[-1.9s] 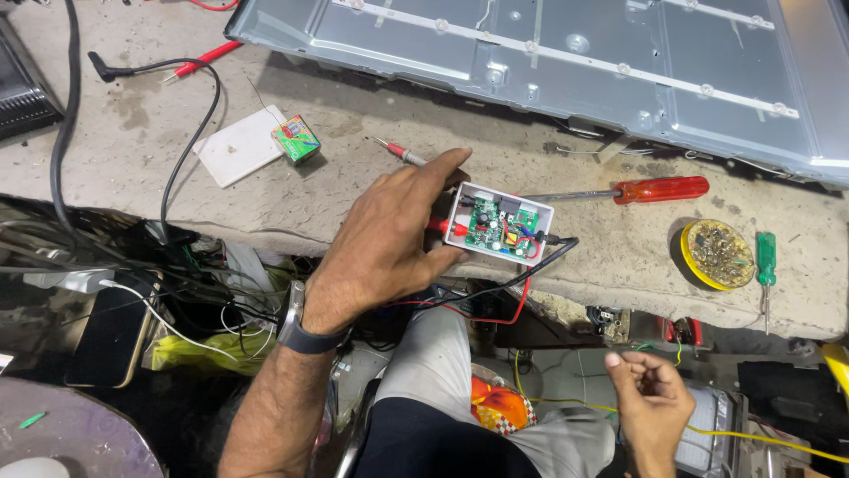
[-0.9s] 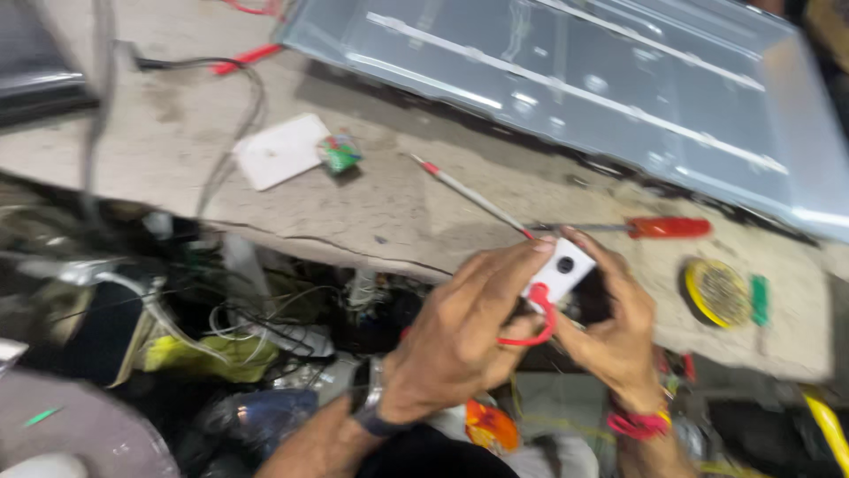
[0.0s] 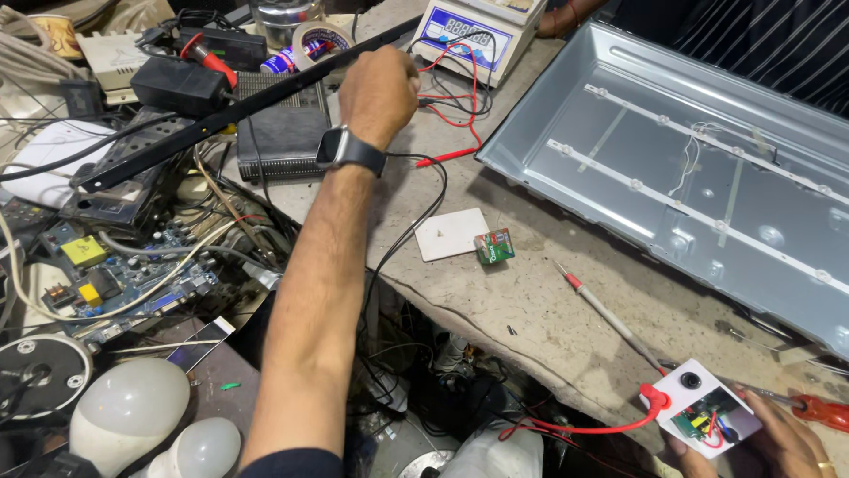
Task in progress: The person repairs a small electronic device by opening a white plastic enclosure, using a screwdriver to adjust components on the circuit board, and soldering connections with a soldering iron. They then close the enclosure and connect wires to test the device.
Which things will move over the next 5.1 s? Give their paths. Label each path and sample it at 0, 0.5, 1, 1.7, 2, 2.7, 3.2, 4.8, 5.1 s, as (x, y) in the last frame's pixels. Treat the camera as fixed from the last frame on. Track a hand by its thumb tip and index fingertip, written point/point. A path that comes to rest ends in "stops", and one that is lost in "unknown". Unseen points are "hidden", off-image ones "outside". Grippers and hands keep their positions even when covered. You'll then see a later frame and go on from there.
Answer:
white plastic tester enclosure with circuit board: (700, 410) (690, 407) (698, 435) (725, 453) (715, 448) (695, 446) (666, 435) (698, 410) (692, 395)
black test probe lead: (444, 64) (466, 38) (634, 308) (536, 266) (533, 270) (526, 256) (525, 256) (542, 259) (542, 259)
left hand: (417, 79)/(417, 70) (450, 66)/(454, 64) (569, 418)/(619, 381) (657, 454)/(702, 432) (666, 442)/(679, 417) (647, 423)/(674, 396) (605, 385)/(639, 370) (482, 241)/(483, 213) (369, 149)/(358, 153)
right hand: (691, 427)/(733, 380) (682, 435)/(731, 383) (687, 468)/(757, 418) outside/(767, 424) outside/(759, 418) outside/(732, 418) outside/(694, 406) (671, 435)/(732, 390) (676, 419)/(735, 386)

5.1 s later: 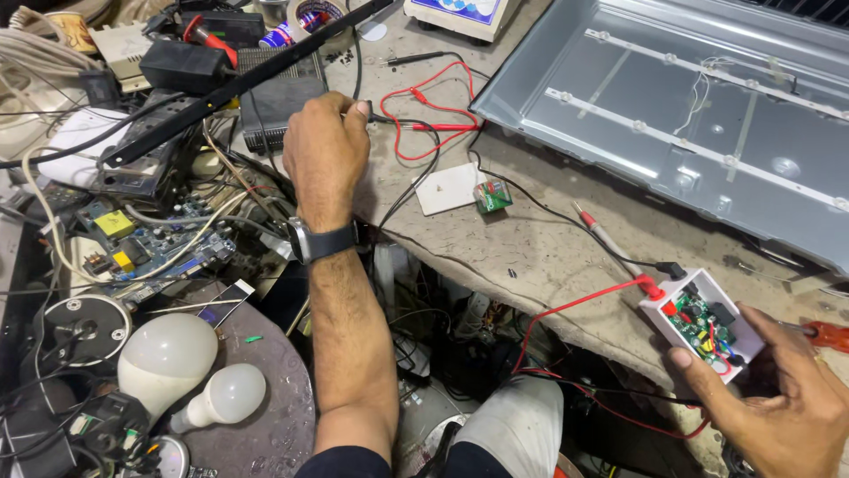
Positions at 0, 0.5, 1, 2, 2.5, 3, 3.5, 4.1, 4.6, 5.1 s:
white plastic tester enclosure with circuit board: (702, 327) (702, 329) (704, 333) (702, 334) (690, 335) (686, 341) (712, 331) (722, 330) (717, 334) (708, 333)
red test probe lead: (418, 113) (445, 104) (521, 131) (432, 212) (455, 201) (495, 199) (437, 200) (445, 184) (448, 187) (444, 192)
left hand: (363, 104)/(353, 110) (424, 70)/(432, 74) (447, 117)/(469, 49) (627, 323)/(618, 320) (627, 305)/(618, 304) (642, 313)/(641, 296) (589, 246)/(604, 192) (652, 312)/(666, 289) (644, 318)/(666, 295) (618, 311)/(661, 293)
right hand: (685, 351)/(746, 315) (682, 354)/(750, 313) (680, 363)/(758, 321) (670, 359)/(750, 318) (668, 365)/(737, 314) (671, 380)/(732, 329) (690, 368)/(768, 319) (696, 370)/(769, 317) (690, 371)/(765, 315) (683, 368)/(749, 310)

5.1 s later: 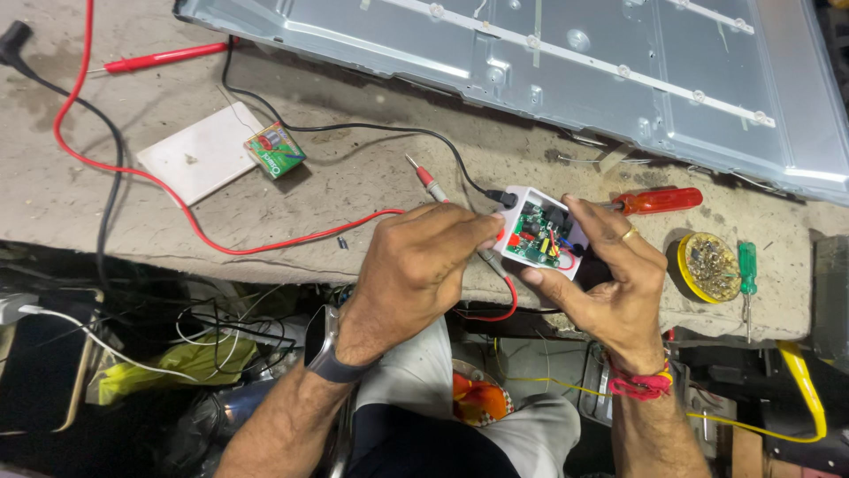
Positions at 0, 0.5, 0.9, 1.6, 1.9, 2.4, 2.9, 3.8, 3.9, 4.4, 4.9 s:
white plastic tester enclosure with circuit board: (541, 234) (588, 196) (506, 218) (458, 216) (452, 206) (468, 191) (468, 198) (477, 205) (473, 207) (468, 199) (458, 199)
white plastic lid: (200, 154) (200, 154) (200, 154) (200, 154) (200, 154) (226, 141) (16, 90) (477, 200) (473, 200) (467, 191) (457, 188)
red test probe lead: (159, 183) (97, 213) stops
grey test probe with red lead: (435, 190) (440, 210) (44, 475) (193, 200) (110, 225) (108, 126) outside (252, 161) (255, 161) (276, 142) (274, 137)
left hand: (462, 244)/(497, 216) (450, 321)/(486, 272) outside (356, 349)/(288, 275) (302, 324)/(218, 271) (243, 182)/(185, 142) (89, 195)/outside (426, 197)/(430, 133) (426, 237)/(442, 118) (434, 218)/(451, 161) (445, 204)/(439, 164)
right hand: (528, 273)/(569, 201) (574, 238)/(622, 182) (497, 255)/(531, 183) (458, 264)/(477, 189) (492, 215)/(484, 175) (506, 173)/(509, 170) (506, 176)/(519, 149) (478, 230)/(498, 181) (474, 233)/(493, 184) (468, 236)/(489, 187) (465, 229)/(478, 180)

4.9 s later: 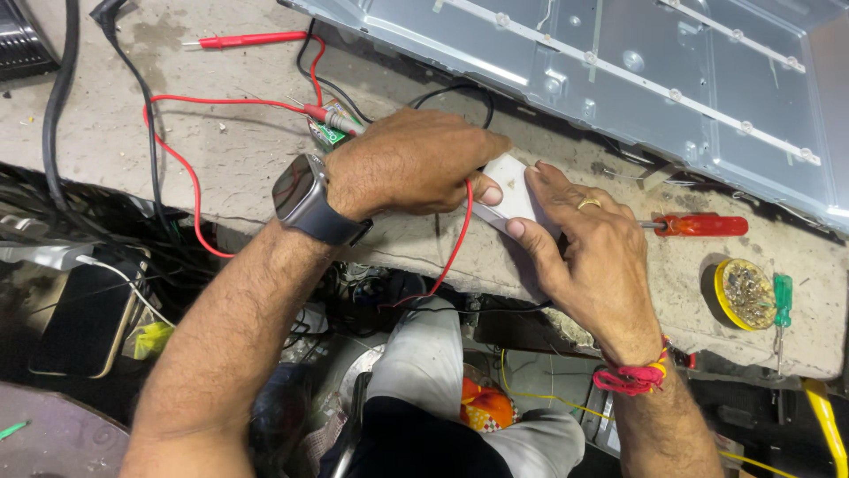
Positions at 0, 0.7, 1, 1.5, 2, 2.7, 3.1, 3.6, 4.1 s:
white plastic tester enclosure with circuit board: (504, 199) (501, 202) (513, 215) (516, 214) (518, 225) (512, 206) (490, 186) stops
white plastic lid: (507, 187) (504, 191) (519, 204) (520, 204) hidden hidden hidden hidden hidden
grey test probe with red lead: (338, 122) (337, 131) (327, 136) (330, 138) (309, 138) hidden (570, 390) (559, 448) (591, 464)
left hand: (493, 202)/(490, 164) (484, 211)/(496, 161) (485, 214)/(491, 167) (480, 215)/(476, 177) (460, 214)/(507, 141) unknown
right hand: (510, 227)/(526, 183) (513, 233)/(523, 182) (559, 246)/(555, 196) (537, 253)/(553, 204) (539, 270)/(556, 215) (520, 270)/(544, 214) (623, 220)/(641, 175) (799, 434)/(804, 395) outside/(768, 460)

